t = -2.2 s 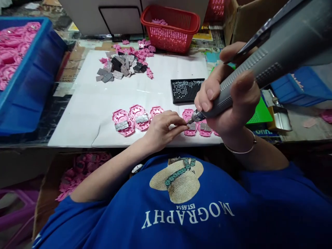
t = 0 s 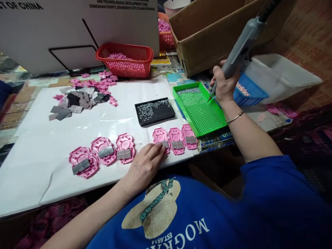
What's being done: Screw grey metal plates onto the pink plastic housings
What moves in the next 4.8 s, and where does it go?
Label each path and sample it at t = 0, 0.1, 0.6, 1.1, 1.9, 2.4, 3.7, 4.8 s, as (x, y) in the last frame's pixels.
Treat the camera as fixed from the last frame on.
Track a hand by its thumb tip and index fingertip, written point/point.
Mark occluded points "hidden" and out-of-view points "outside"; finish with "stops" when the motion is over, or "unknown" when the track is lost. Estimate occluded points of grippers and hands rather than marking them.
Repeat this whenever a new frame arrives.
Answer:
grey electric screwdriver: (237, 54) (237, 56) (238, 56) (238, 55) (202, 83) (154, 109) (159, 104) hidden
pink housing with grey plate: (161, 140) (161, 141) (162, 141) (161, 141) (159, 142) (157, 142) (157, 144) (176, 135)
left hand: (163, 155)/(168, 150) (163, 155)/(169, 149) (164, 155)/(169, 149) (163, 156)/(168, 149) (163, 161)/(168, 152) (163, 160)/(167, 152) (163, 160)/(166, 152) (128, 158)/(130, 146)
right hand: (214, 67)/(224, 65) (214, 68)/(223, 66) (215, 69)/(224, 66) (215, 69)/(222, 66) (187, 80)/(193, 71) (132, 126)/(142, 108) (134, 132)/(140, 116) unknown

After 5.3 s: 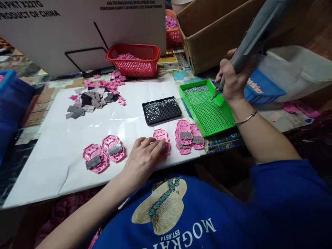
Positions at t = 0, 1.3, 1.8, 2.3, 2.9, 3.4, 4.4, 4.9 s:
grey electric screwdriver: (246, 47) (230, 73) (221, 83) (211, 97) (189, 110) (190, 110) (248, 53) (248, 46)
pink housing with grey plate: (162, 142) (166, 142) stops
left hand: (163, 151)/(166, 141) (162, 152)/(168, 146) (167, 150)/(173, 145) stops

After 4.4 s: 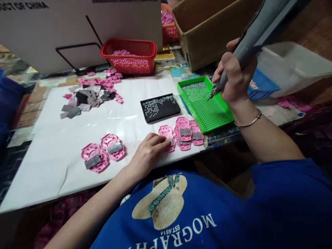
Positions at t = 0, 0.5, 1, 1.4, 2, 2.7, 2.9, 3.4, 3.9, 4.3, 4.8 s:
grey electric screwdriver: (246, 47) (245, 41) (244, 43) (248, 38) (245, 49) (231, 74) (242, 68) (211, 92) (158, 137) (192, 112) (187, 121)
left hand: (166, 146)/(173, 142) (167, 146)/(174, 140) (167, 145)/(174, 141) (167, 146)/(174, 141) (172, 143)/(173, 142) (168, 149)/(170, 153) (165, 149)/(168, 150) (165, 155)/(171, 150) (163, 157)/(163, 153) (159, 150)/(159, 139) (167, 145)/(170, 141)
right hand: (226, 51)/(231, 48) (214, 56)/(226, 55) (217, 59)/(226, 57) (221, 55)/(229, 54) (203, 89)/(187, 78) (190, 105)/(179, 88) (199, 101)/(182, 84) (188, 117)/(175, 94) (134, 147)/(143, 113) (171, 115)/(175, 94) (171, 127)/(173, 110)

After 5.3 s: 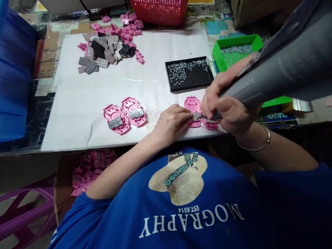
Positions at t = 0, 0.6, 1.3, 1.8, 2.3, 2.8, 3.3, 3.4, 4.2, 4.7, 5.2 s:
grey electric screwdriver: (267, 76) hidden outside outside (329, 22) (273, 41) (273, 44) (275, 18) outside outside (315, 3)
left hand: (192, 120)/(194, 118) (191, 120)/(196, 117) (191, 120)/(198, 117) (192, 120)/(198, 118) (187, 122)/(192, 99) (188, 121)/(194, 104) (188, 120)/(192, 102) (188, 121)/(192, 101) (189, 121)/(194, 98) (189, 121)/(194, 98) (188, 121)/(190, 94)
right hand: (209, 105)/(210, 76) outside (296, 3)/outside outside (278, 35)/(277, 10) (207, 90)/(212, 63) (194, 101)/(196, 84) (202, 91)/(201, 72) outside outside unknown

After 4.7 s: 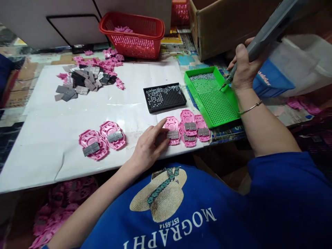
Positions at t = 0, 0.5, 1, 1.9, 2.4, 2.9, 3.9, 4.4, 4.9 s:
grey electric screwdriver: (258, 43) (233, 59) (178, 94) (205, 75) hidden hidden (261, 33) (262, 36) (249, 61)
pink housing with grey plate: (172, 131) (174, 130) (173, 131) (172, 131) (195, 122) stops
pink housing with grey plate: (113, 136) (113, 136) (113, 136) (113, 136) (113, 136) (112, 136) (166, 131) stops
left hand: (167, 139)/(169, 120) (167, 139)/(166, 116) (167, 139)/(164, 112) (167, 139)/(161, 111) (191, 124)/(194, 103) (119, 144)/(113, 124) (170, 142)/(172, 131) (167, 139)/(172, 133) (163, 141)/(170, 136)

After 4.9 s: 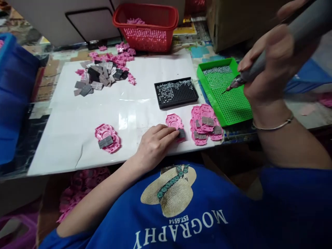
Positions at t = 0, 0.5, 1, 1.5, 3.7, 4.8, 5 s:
grey electric screwdriver: (283, 47) (271, 18) (262, 22) (264, 20) hidden (214, 87) (214, 86)
right hand: (273, 25)/(288, 12) (246, 22)/(256, 19) (236, 32)/(240, 33) (231, 36)/(240, 33) unknown

